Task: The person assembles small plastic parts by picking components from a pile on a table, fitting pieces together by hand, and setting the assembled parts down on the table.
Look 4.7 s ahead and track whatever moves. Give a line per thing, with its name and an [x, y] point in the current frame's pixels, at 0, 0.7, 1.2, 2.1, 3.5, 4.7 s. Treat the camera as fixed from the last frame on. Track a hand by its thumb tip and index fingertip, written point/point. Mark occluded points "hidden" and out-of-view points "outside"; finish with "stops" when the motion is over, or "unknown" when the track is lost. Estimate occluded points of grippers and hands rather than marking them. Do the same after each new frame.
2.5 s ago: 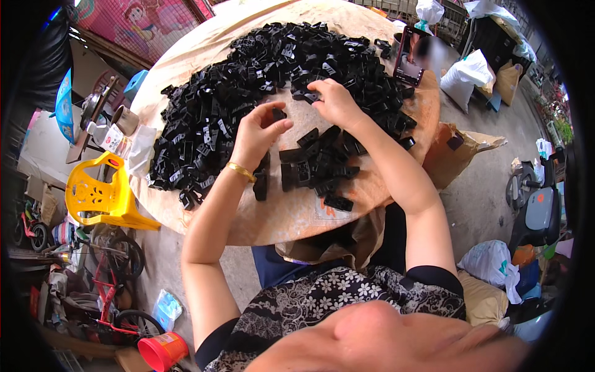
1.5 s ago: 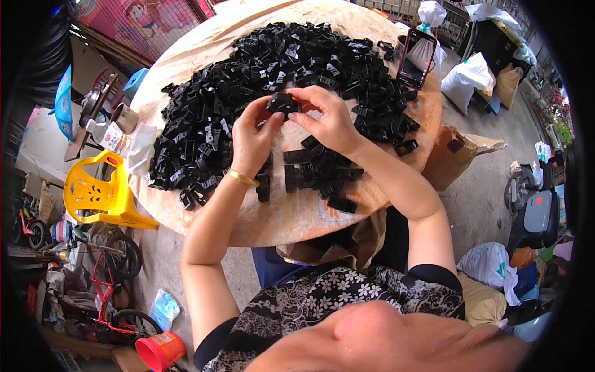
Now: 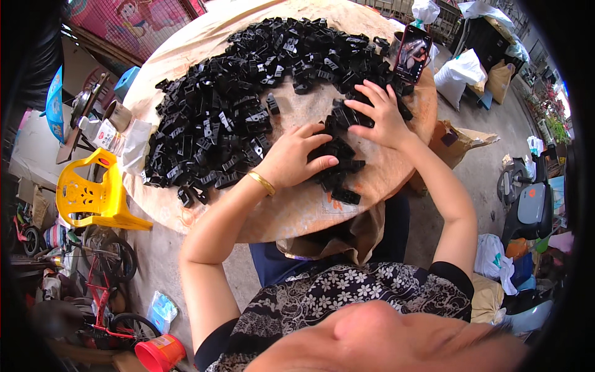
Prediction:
large pile of black plastic parts: [256, 73] [256, 73] [256, 73] [256, 73] [256, 73] [239, 87]
bunch of assembled black plastic clips: [337, 153] [334, 173] [352, 210] [363, 230] hidden hidden
left hand: [334, 163]/[327, 138] [329, 201]/[334, 138] [343, 219]/[369, 188] [342, 244]/[356, 233] [339, 251]/[344, 242] [301, 162]/[302, 142]
right hand: [352, 130]/[349, 104] [339, 202]/[334, 147] [350, 223]/[357, 192] [355, 239]/[359, 223] [359, 224]/[367, 216] [219, 58]/[224, 50]

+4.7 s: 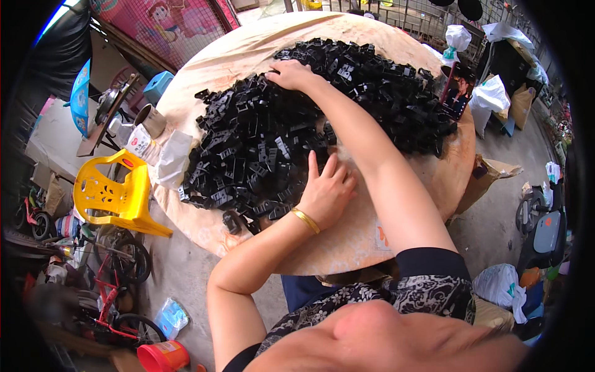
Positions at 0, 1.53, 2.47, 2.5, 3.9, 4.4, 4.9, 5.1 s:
large pile of black plastic parts: [293, 112] [356, 122] [328, 116] [330, 116] [353, 106] stops
black plastic clip: hidden hidden hidden hidden hidden [333, 145] [315, 139] [288, 131]
black plastic insert: hidden hidden hidden hidden hidden [351, 141] [353, 134] [364, 117]
left hand: [350, 194]/[351, 174] [330, 200]/[316, 153] [302, 141]/[283, 113] [301, 137]/[285, 113] [338, 156]/[338, 146] [325, 139]/[326, 127] [320, 135]/[329, 132] [300, 126]/[297, 122]
right hand: [266, 75]/[270, 67] [349, 153]/[348, 121] [369, 147]/[366, 127] [369, 157]/[366, 131] [342, 141]/[337, 135] [347, 151]/[338, 127] [355, 144]/[348, 120] [366, 118]/[363, 99]

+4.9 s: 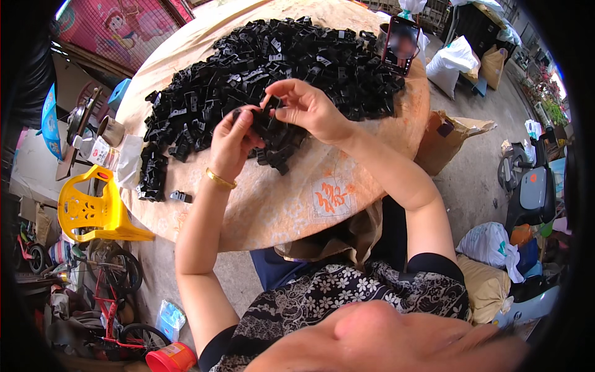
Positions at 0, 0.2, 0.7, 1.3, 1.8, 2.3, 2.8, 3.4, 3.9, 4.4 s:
black plastic clip: [240, 117] [221, 115] [257, 127] [263, 118] [269, 125] [316, 192] [335, 195] stops
black plastic insert: [272, 105] [286, 86] [270, 117] hidden hidden hidden hidden hidden hidden hidden
black plastic clip: hidden hidden hidden hidden hidden hidden [274, 165] [261, 129] [262, 122] [272, 135]
black plastic insert: hidden hidden hidden hidden hidden [287, 153] [289, 146] [279, 125] [284, 122] hidden
left hand: [245, 112]/[256, 108] [233, 108]/[231, 105] [273, 133]/[260, 115] [264, 128]/[259, 110] [267, 133]/[259, 105] [307, 210]/[326, 190] [271, 176]/[275, 158] [273, 137]/[262, 120] [266, 135]/[262, 116] [267, 132]/[261, 114]
right hand: [276, 114]/[265, 92] [287, 86]/[283, 69] [272, 126]/[263, 101] [276, 126]/[267, 106] [268, 138]/[264, 103] [292, 164]/[282, 151] [286, 159]/[283, 147] [270, 135]/[269, 119] [280, 127]/[275, 113] [270, 141]/[260, 116]

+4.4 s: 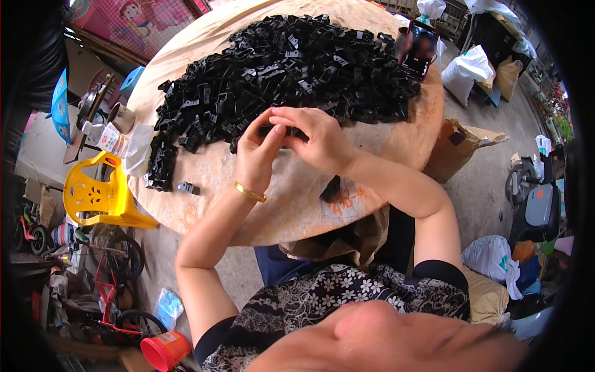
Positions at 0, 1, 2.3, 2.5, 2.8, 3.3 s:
black plastic clip: [286, 132] [323, 184] stops
black plastic clip: hidden [291, 137] [277, 120] [279, 123] [279, 128] hidden
black plastic insert: hidden [318, 127] [292, 121] hidden hidden hidden
left hand: [281, 128]/[276, 110] [291, 144]/[293, 131] [283, 130]/[278, 109] [280, 127]/[273, 110] [278, 130]/[270, 102] [301, 155]/[312, 129]
right hand: [283, 138]/[275, 112] [325, 132]/[313, 118] [290, 130]/[281, 106] [289, 132]/[282, 109] [285, 138]/[278, 108] [311, 87]/[305, 76]

